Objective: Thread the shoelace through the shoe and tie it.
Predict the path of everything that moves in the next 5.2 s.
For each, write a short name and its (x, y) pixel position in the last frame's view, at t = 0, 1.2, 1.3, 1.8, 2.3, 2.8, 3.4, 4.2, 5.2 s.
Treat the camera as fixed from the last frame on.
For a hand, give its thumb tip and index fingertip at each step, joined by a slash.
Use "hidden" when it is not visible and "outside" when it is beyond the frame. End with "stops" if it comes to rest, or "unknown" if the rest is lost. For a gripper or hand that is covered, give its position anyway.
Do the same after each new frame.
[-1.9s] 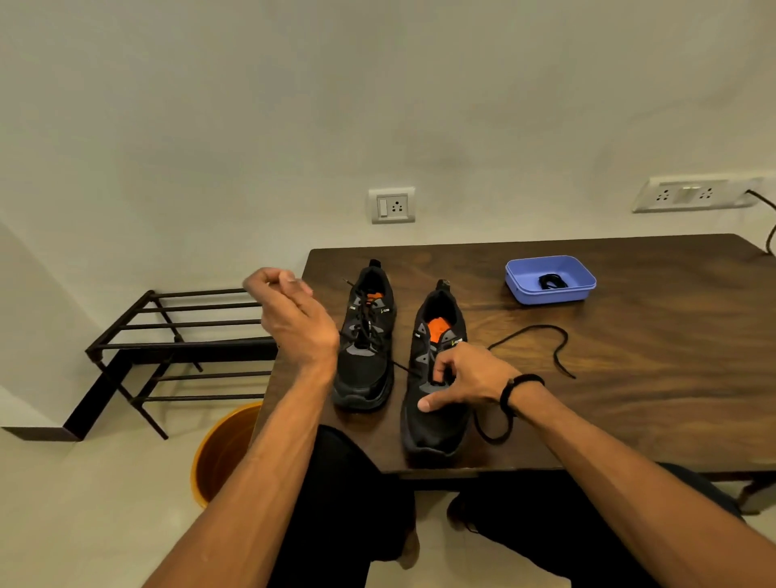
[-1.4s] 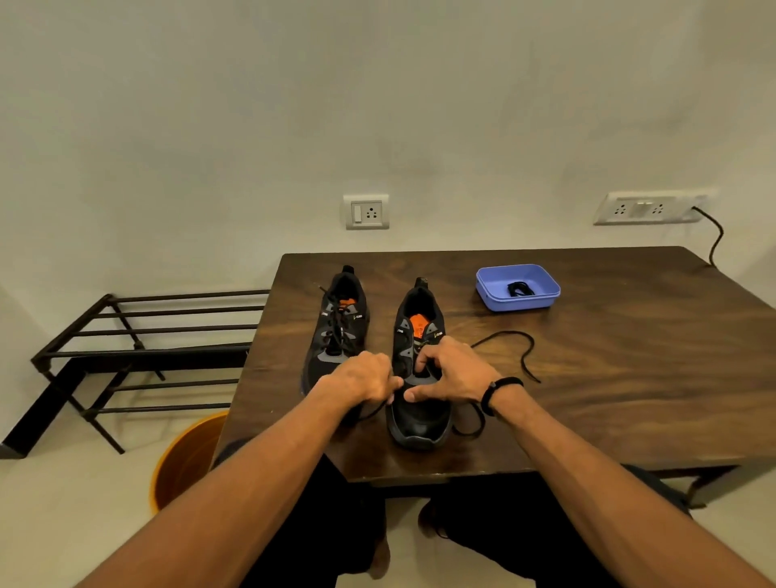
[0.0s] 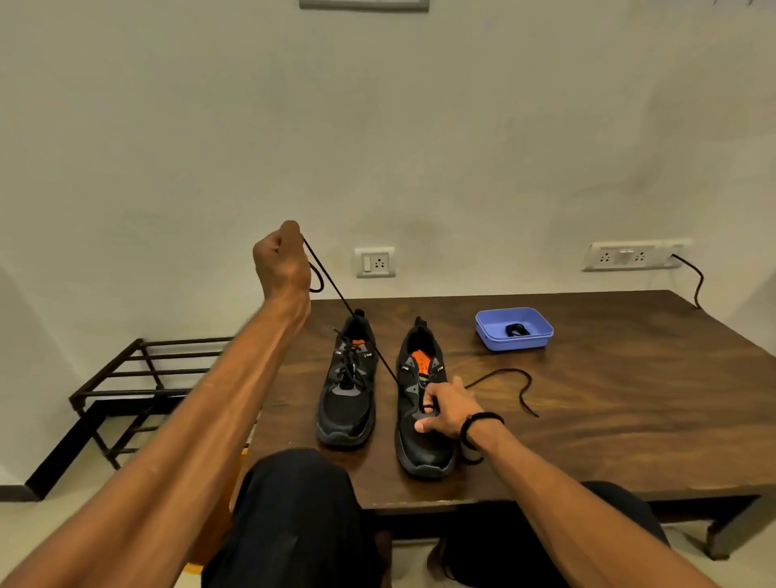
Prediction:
black sneaker with orange tongue: (424, 404) hidden hidden hidden hidden hidden (422, 423) (428, 405) (431, 409)
black shoelace: (382, 359) (408, 214) (410, 208) (424, 159) (433, 143) (434, 176) (439, 285) (426, 394) (426, 373)
left hand: (295, 234)/(291, 252) (372, 25)/(386, 10) outside outside outside outside (438, 345)/(434, 339) (423, 411)/(408, 413) (386, 328)/(395, 339)
right hand: (417, 428)/(429, 411) (417, 79)/(420, 109) (417, 68)/(411, 95) outside outside outside (434, 152)/(437, 143) (424, 366)/(423, 362) (531, 333)/(532, 324)

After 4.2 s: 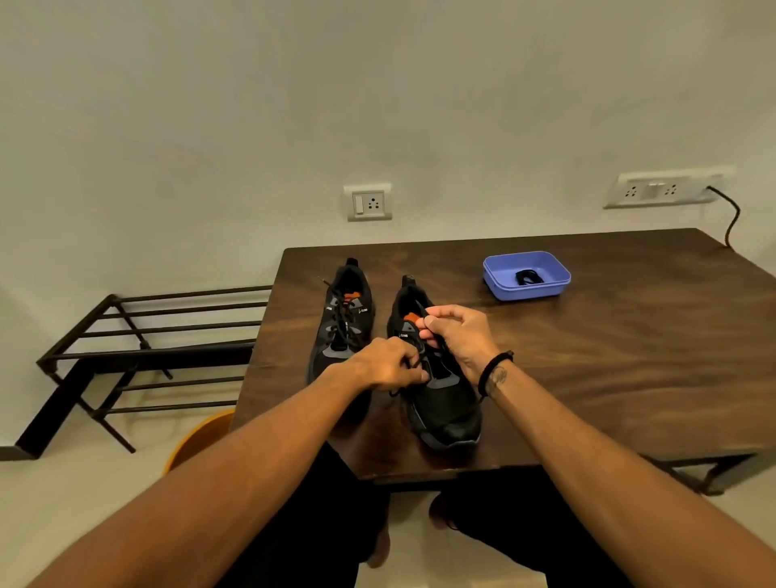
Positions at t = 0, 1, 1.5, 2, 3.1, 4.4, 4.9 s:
black shoelace: (430, 355) (430, 331) (482, 370) (468, 361) (426, 375) (424, 364) (419, 365)
left hand: (428, 374)/(410, 378) (383, 282)/(394, 295) (434, 338)/(444, 333) (393, 310)/(395, 309) (410, 368)/(416, 371) (418, 372)/(417, 361) (412, 371)/(410, 361)
right hand: (428, 323)/(427, 318) (553, 282)/(555, 272) (601, 267)/(599, 257) (490, 281)/(491, 286) (440, 367)/(450, 359) (430, 363)/(429, 369) (428, 364)/(423, 368)

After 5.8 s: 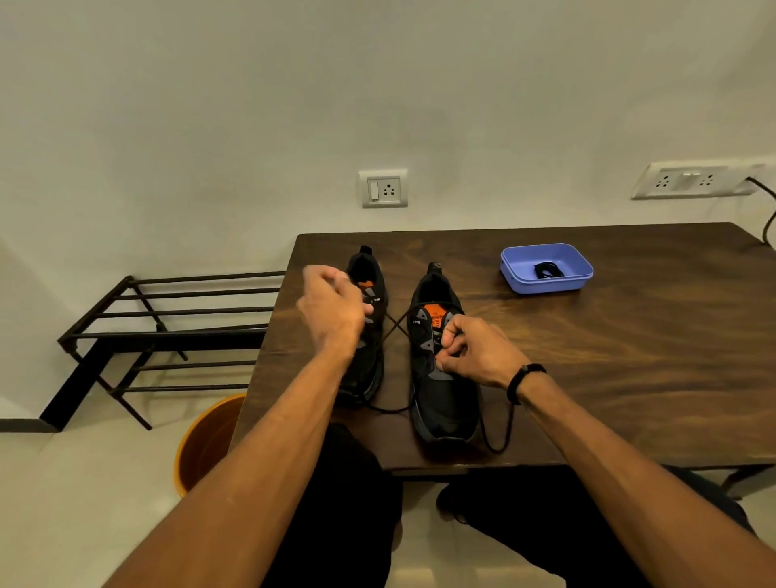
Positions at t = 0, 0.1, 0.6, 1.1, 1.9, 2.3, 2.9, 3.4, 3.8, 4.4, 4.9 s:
black shoelace: (410, 342) (410, 342) (428, 359) (416, 347) (415, 349) (411, 345) (422, 352) (423, 350) (422, 344) (437, 329) (449, 315)
left hand: (339, 275)/(338, 274) (312, 272)/(302, 273) (425, 356)/(419, 358) (408, 322)/(406, 310) (409, 337)/(405, 325) (385, 315)/(380, 322) (421, 350)/(418, 344) (431, 395)/(405, 395) (428, 330)/(426, 333) (450, 333)/(432, 346) (451, 322)/(444, 305)
right hand: (440, 364)/(447, 348) (441, 362)/(446, 348) (442, 361)/(445, 346) (445, 360)/(445, 348) (444, 360)/(443, 347) (439, 366)/(442, 348) (438, 376)/(440, 343) (454, 342)/(450, 333) (418, 372)/(417, 341) (443, 310)/(432, 315) (459, 301)/(451, 303)

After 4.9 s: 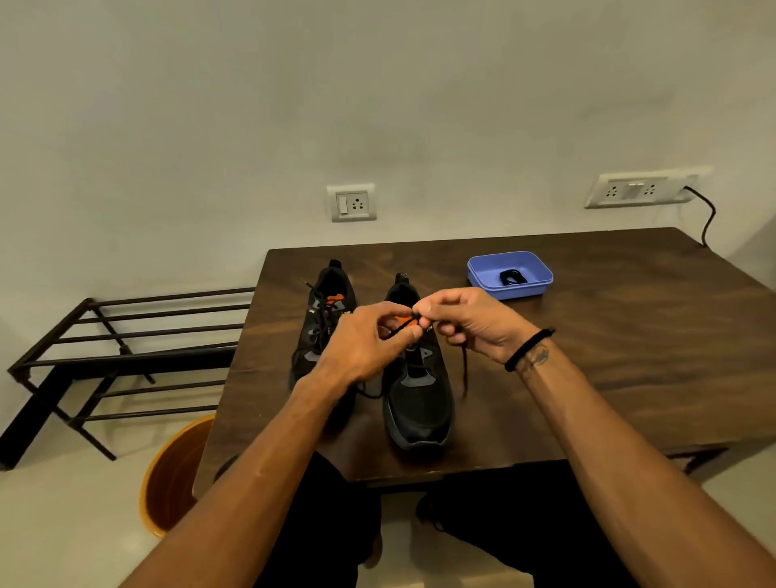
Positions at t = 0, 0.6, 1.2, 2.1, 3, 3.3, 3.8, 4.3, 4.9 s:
black shoelace: (415, 325) (407, 340) (406, 344) (419, 352) (426, 353) (425, 355) (427, 357) (435, 342) (435, 366)
left hand: (416, 332)/(410, 316) (415, 341)/(411, 314) (414, 337)/(414, 326) (414, 344)/(410, 348) (425, 354)/(422, 357) (420, 354)/(420, 360) (423, 350)/(411, 357) (442, 365)/(411, 366) (433, 390)/(412, 349)
right hand: (424, 311)/(416, 313) (414, 335)/(407, 331) (415, 332)/(416, 326) (446, 353)/(423, 348) (443, 367)/(424, 344) (445, 361)/(441, 340) (441, 357)/(439, 335) (459, 326)/(448, 315) (440, 368)/(446, 373)

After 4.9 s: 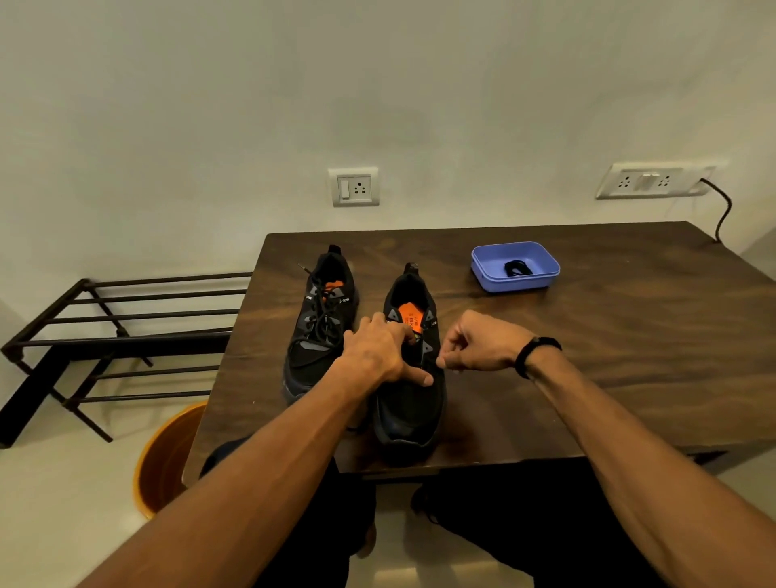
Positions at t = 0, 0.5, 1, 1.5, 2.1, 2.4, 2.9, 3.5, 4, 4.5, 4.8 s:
black sneaker with orange tongue: (410, 367) (407, 365) (408, 365) (417, 366) (423, 357) stops
black shoelace: (434, 358) (452, 302) (438, 359) (457, 345) (477, 328) (478, 328) (466, 352) (446, 347) (432, 324) (441, 332) (444, 345)
left hand: (432, 382)/(411, 339) (410, 310)/(411, 346) (382, 349)/(400, 325) (382, 357)/(390, 356) (377, 353)/(398, 348) (373, 355)/(395, 351) (381, 331)/(369, 344) (419, 291)/(425, 279) (363, 289)/(358, 290) (385, 302)/(381, 313) (422, 329)/(408, 302)
right hand: (439, 360)/(446, 366) (492, 265)/(476, 269) (430, 372)/(440, 348) (470, 326)/(482, 341) (560, 285)/(554, 295) (560, 281)/(553, 289) (529, 317)/(516, 323) (448, 304)/(455, 303) (450, 284)/(441, 284) (449, 306)/(444, 304) (439, 326)/(434, 324)

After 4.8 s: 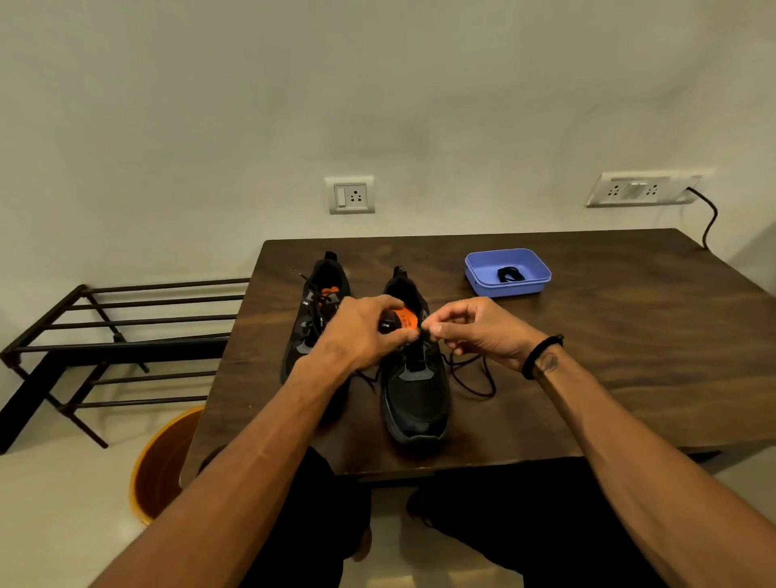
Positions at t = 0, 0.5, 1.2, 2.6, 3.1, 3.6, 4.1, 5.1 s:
black shoelace: (436, 349) (434, 350) (429, 347) (450, 340) (444, 361) (451, 341) (443, 357) (453, 355)
left hand: (416, 334)/(402, 307) (419, 338)/(417, 319) (412, 340)/(411, 336) (422, 358)/(413, 348) (419, 371)/(406, 363) (417, 372)/(404, 363) (416, 373)/(404, 361) (414, 347)/(408, 352)
right hand: (432, 330)/(427, 328) (424, 330)/(416, 327) (446, 345)/(419, 330) (503, 317)/(489, 306) (435, 353)/(438, 352) (501, 300)/(487, 288) (432, 359)/(440, 359) (478, 357)/(491, 351)

